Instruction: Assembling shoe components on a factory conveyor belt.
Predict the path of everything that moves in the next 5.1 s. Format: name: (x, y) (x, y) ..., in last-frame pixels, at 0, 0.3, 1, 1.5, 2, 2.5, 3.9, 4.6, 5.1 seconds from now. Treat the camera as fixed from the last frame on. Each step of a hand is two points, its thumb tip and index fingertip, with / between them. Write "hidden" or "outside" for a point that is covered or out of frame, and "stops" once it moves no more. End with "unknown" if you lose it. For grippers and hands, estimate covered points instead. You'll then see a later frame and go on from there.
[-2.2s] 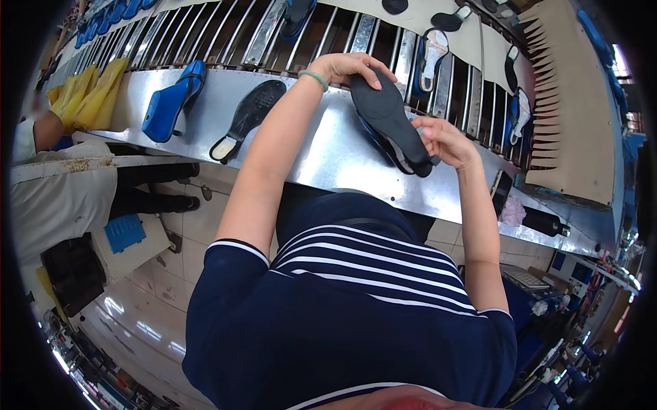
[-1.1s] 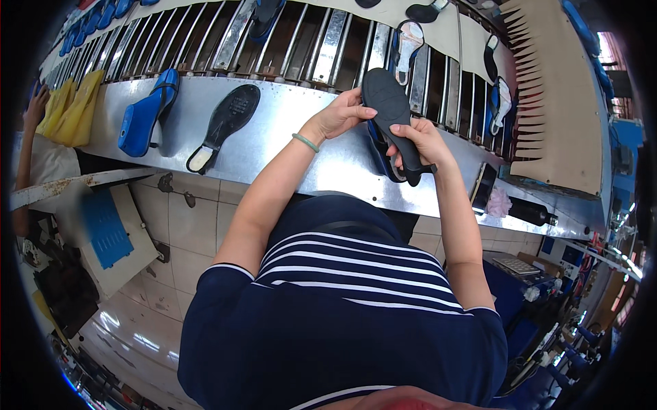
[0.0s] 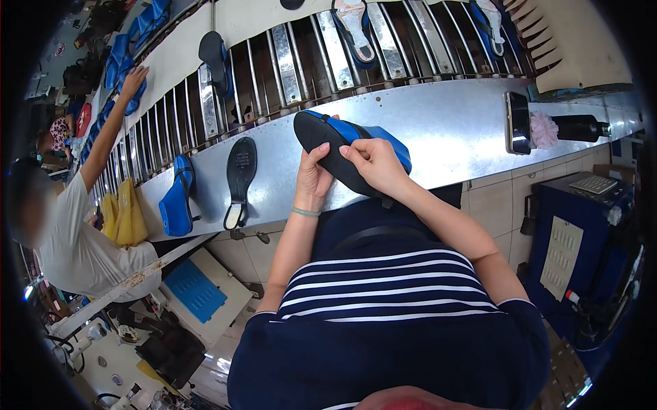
black heeled outsole: (334, 154) (337, 152) (344, 155) (340, 144) (385, 172) (382, 167) (323, 158) stops
blue shoe last with black straps: (370, 143) (370, 139) (367, 140) (343, 122) (368, 146) (362, 155) (312, 164) stops
left hand: (329, 146)/(328, 120) (332, 144)/(329, 120) (333, 145)/(334, 123) (300, 134)/(310, 121) (306, 172)/(333, 158) (383, 87)/(380, 106) (272, 124)/(310, 122) (282, 132)/(308, 122) (298, 135)/(306, 119)
right hand: (343, 149)/(352, 163) (346, 146)/(353, 161) (346, 139)/(357, 159) (413, 117)/(382, 126) (408, 144)/(403, 117) (395, 146)/(398, 118) (336, 150)/(334, 142) (332, 150)/(330, 142) (327, 151)/(330, 143)

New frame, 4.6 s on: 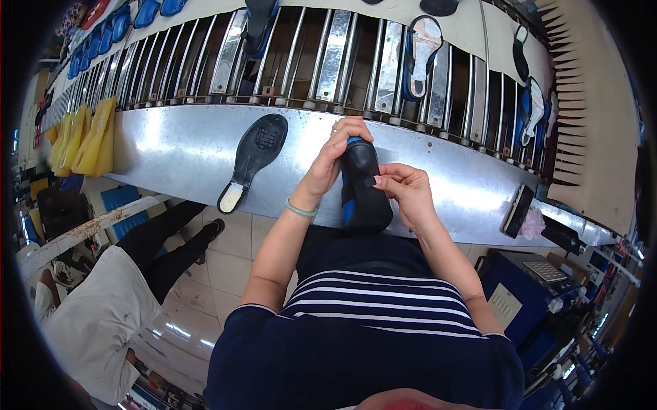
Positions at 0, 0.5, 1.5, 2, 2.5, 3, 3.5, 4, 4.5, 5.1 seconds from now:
black heeled outsole: (365, 187) (368, 188) (363, 191) (362, 190) (369, 189) (385, 189) (385, 187) (378, 188) stops
blue shoe last with black straps: (352, 187) (357, 189) (356, 191) (356, 191) (361, 190) (368, 185) stops
left hand: (343, 143)/(368, 143) (357, 155)/(367, 139) (351, 154)/(356, 137) (352, 154)/(357, 136) (342, 137)/(369, 130) (360, 144)/(388, 125) (361, 147)/(384, 119) (354, 129)/(374, 118) (359, 117)/(373, 117) (364, 117)/(377, 117)
right hand: (374, 179)/(374, 170) (370, 179)/(375, 171) (367, 176)/(373, 180) (366, 175)/(371, 180) (375, 177)/(379, 181) (396, 171)/(397, 174) (396, 171)/(398, 155) (396, 150)/(379, 133) (388, 146)/(370, 131) (389, 147)/(372, 132)

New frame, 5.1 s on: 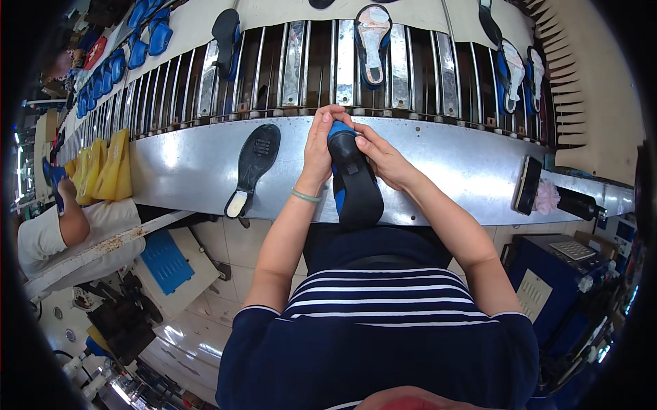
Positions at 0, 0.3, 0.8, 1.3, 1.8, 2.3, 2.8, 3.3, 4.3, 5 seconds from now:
black heeled outsole: (354, 178) (357, 178) (357, 178) (356, 175) (358, 164) (387, 140) (394, 154) (397, 173) (383, 178) (385, 176)
blue shoe last with black straps: (343, 176) (343, 177) (342, 177) (343, 177) (345, 166) (369, 138) (378, 153) (382, 168) (390, 173) (391, 172)
left hand: (327, 113)/(343, 111) (329, 112)/(345, 110) (330, 111)/(346, 109) (328, 111)/(342, 108) (328, 95)/(337, 89) (352, 60)/(359, 56) (359, 142)/(374, 119) (385, 192)/(372, 149) (370, 196)/(363, 155) (375, 192)/(362, 150)
right hand: (358, 136)/(345, 127) (361, 133)/(346, 127) (355, 133)/(345, 126) (379, 136)/(359, 136) (390, 145)/(363, 139) (433, 125)/(394, 114) (432, 148)/(407, 125) (427, 170)/(408, 152) (406, 197)/(401, 161) (407, 189)/(399, 158)

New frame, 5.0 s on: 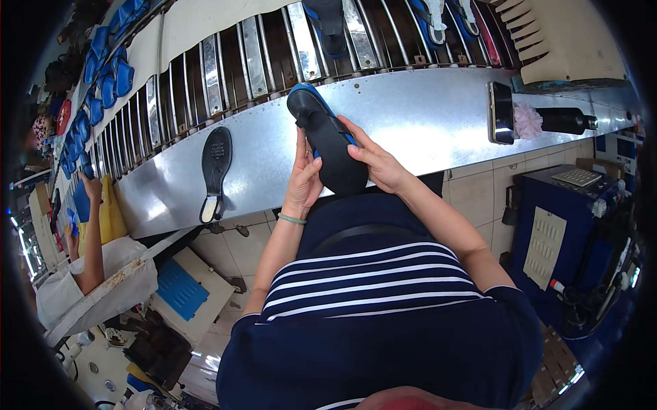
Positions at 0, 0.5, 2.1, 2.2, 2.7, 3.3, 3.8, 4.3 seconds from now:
black heeled outsole: (328, 141) (333, 139) (333, 136) (332, 137) (330, 136) (340, 132) (343, 131) (335, 129)
left hand: (323, 160)/(304, 125) (331, 158)/(307, 120) (339, 155)/(307, 116) (338, 155)/(306, 117) (337, 152)/(305, 117) (350, 145)/(314, 112) (348, 140)/(317, 109) (345, 131)/(317, 103)
right hand: (350, 146)/(338, 120) (352, 143)/(345, 119) (352, 143)/(349, 116) (349, 144)/(347, 117) (348, 140)/(343, 119) (355, 124)/(346, 113) (358, 124)/(351, 112) (351, 122)/(344, 110)

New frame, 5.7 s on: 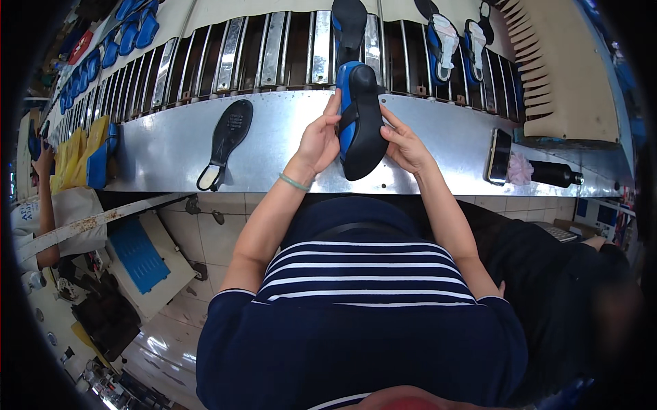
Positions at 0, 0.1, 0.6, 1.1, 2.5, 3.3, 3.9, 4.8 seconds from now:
black heeled outsole: (365, 123) (368, 122) (367, 124) (376, 127) (381, 116) outside stops
blue shoe last with black straps: (349, 118) (351, 115) (354, 117) (370, 121) (381, 115) (464, 4) (470, 2) outside
left hand: (338, 117)/(344, 92) (342, 125)/(343, 91) (378, 134)/(348, 92) (380, 115)/(372, 94) (390, 93)/(388, 81) (394, 98)/(398, 87) (397, 99)/(402, 90) (343, 102)/(348, 93)
right hand: (381, 126)/(376, 104) (385, 127)/(379, 105) (384, 134)/(382, 106) (389, 113)/(393, 91) (409, 133)/(418, 109) outside (463, 9)/(474, 1) (399, 123)/(399, 123)

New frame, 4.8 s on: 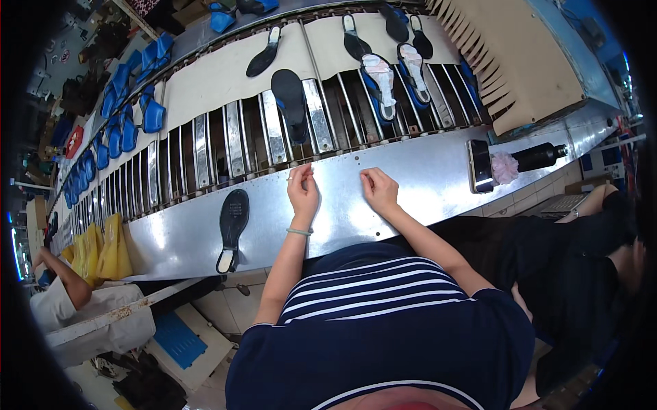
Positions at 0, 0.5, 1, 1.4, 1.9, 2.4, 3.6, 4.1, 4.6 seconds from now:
blue shoe last with black straps: (379, 85) (379, 85) (377, 87) (384, 76) (437, 99) (437, 106) (347, 170) stops
black heeled outsole: (264, 54) (264, 54) (264, 54) (264, 54) (264, 54) (264, 54) (264, 54) (265, 56) (287, 34)
right hand: (364, 177)/(365, 177) (365, 174)/(366, 174) (366, 92)/(392, 72) (374, 82)/(401, 64) (467, 92)/(420, 69) (466, 101)/(419, 77) (331, 83)/(326, 78) (286, 62)/(281, 57) (318, 47)/(305, 34)

